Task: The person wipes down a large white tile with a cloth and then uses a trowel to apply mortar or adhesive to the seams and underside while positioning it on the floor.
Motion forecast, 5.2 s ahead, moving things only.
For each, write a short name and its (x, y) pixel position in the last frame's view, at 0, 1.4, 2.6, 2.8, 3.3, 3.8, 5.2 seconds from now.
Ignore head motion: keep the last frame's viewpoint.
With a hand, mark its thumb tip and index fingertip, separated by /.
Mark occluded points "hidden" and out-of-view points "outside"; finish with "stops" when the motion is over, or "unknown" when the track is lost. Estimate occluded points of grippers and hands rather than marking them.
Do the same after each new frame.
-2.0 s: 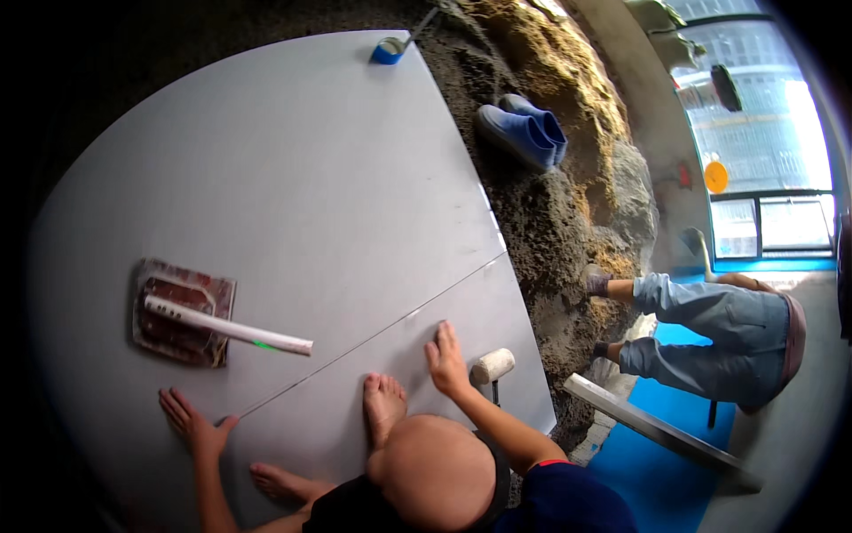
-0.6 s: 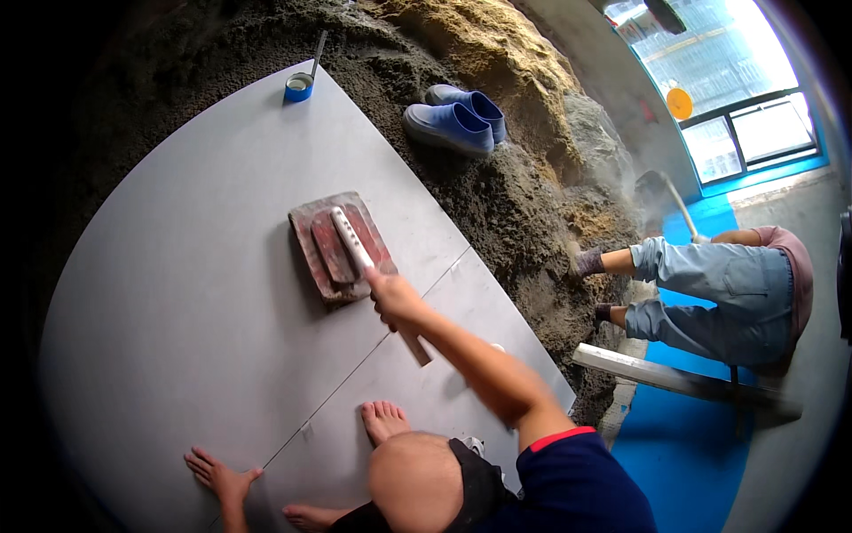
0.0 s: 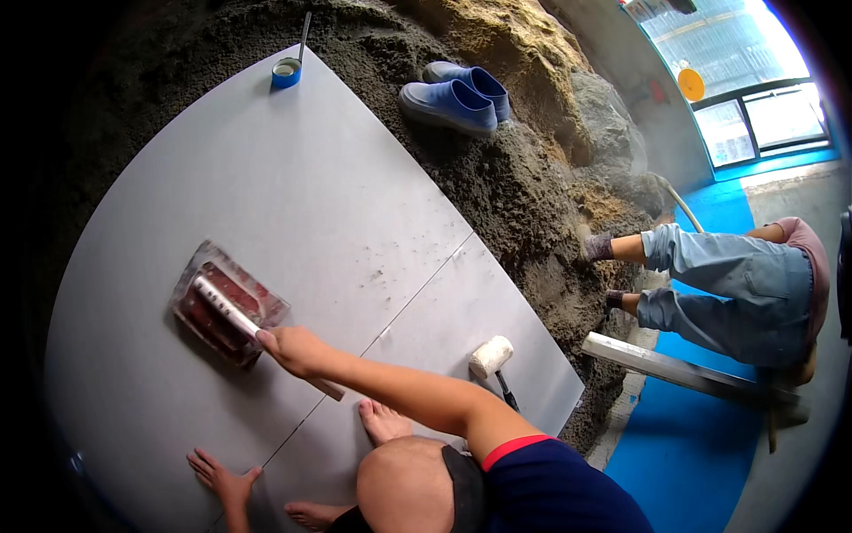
red rubber tile beater with white handle: (232, 308) (220, 318) (220, 318) (220, 318) (191, 284) (220, 364) (168, 389)
right hand: (261, 330)/(279, 345) (485, 235)/(480, 234) (490, 212)/(487, 216) (409, 213)/(404, 215) (222, 292)/(248, 306) (247, 374)/(268, 362) (175, 391)/(194, 395)

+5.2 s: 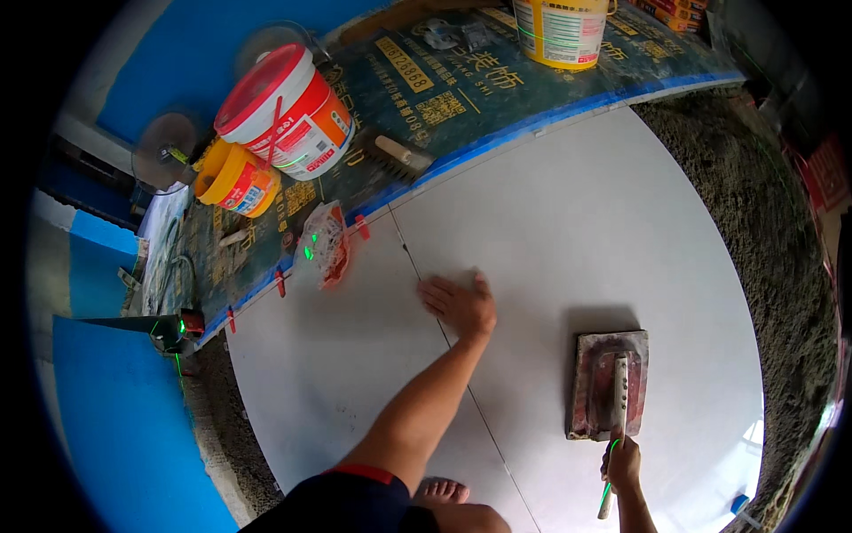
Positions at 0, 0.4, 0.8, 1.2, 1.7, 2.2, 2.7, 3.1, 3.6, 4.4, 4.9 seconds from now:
red rubber tile beater with white handle: (610, 386) (715, 355) (705, 380) (695, 299) (652, 276) (619, 241) (670, 236) (655, 206) (622, 192) (779, 457) (711, 408)
left hand: (478, 277)/(430, 279) (473, 281)/(429, 283) (526, 271)/(490, 243) (545, 195)/(510, 165) (543, 192)/(517, 163) (536, 188)/(513, 160) (537, 188)/(517, 158) (548, 184)/(528, 154) (534, 193)/(513, 162) (499, 170)/(496, 152) (495, 181)/(493, 165)
right hand: (619, 428)/(609, 451) (735, 401)/(713, 431) (700, 417)/(676, 432) (710, 324)/(694, 352) (664, 301)/(658, 332) (633, 259)/(633, 285) (692, 268)/(679, 296) (671, 214)/(667, 241) (636, 197)/(629, 234) (739, 497)/(716, 488) (710, 421)/(686, 432)

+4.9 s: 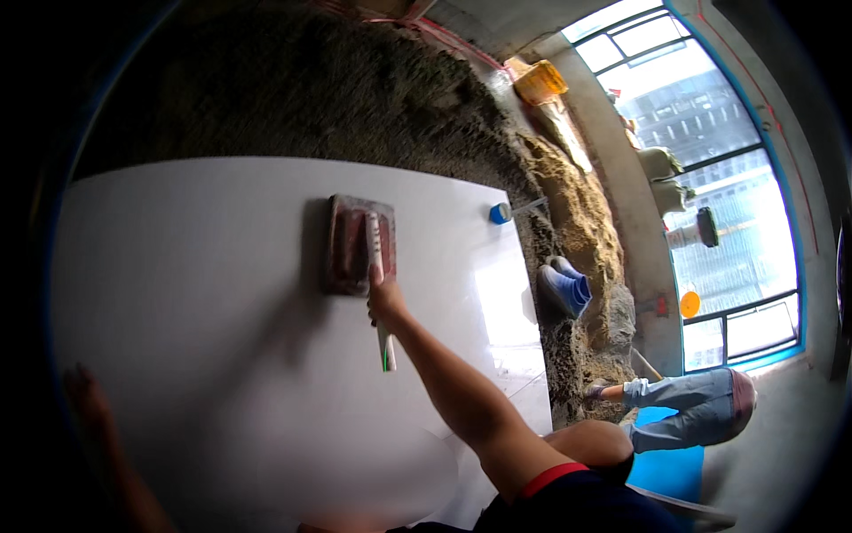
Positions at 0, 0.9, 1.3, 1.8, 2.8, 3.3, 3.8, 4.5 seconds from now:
red rubber tile beater with white handle: (362, 248) (360, 282) (379, 190) (419, 115) (430, 343) (440, 289) (279, 371) (170, 335)
left hand: (83, 370)/(70, 363) (366, 466)/(326, 423) (315, 371)/(250, 343) (311, 374)/(243, 346) (281, 505)/(239, 509) (309, 479)/(262, 498) (247, 500)/(234, 499) (234, 492)/(187, 493)
right hand: (372, 262)/(370, 289) (406, 283)/(412, 311) (411, 253)/(401, 265) (443, 184)/(422, 213) (464, 360)/(472, 375) (482, 358)/(472, 361) (324, 365)/(339, 355) (249, 389)/(270, 402)

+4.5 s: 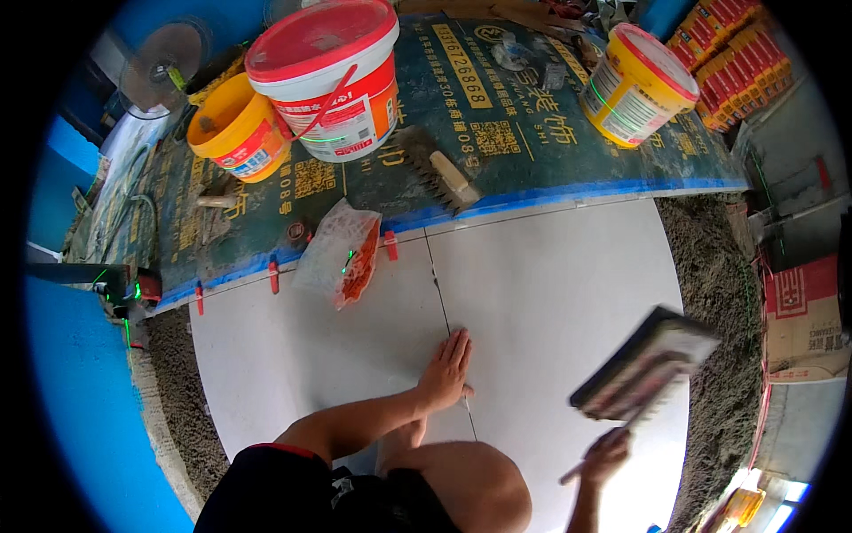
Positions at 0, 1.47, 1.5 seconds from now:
red rubber tile beater with white handle: (646, 369) (575, 303) (578, 307)
left hand: (473, 391)/(469, 343) (444, 270)/(439, 249) (429, 259)/(427, 244)
right hand: (628, 429)/(608, 440) (591, 332)/(587, 358) (596, 333)/(593, 360)

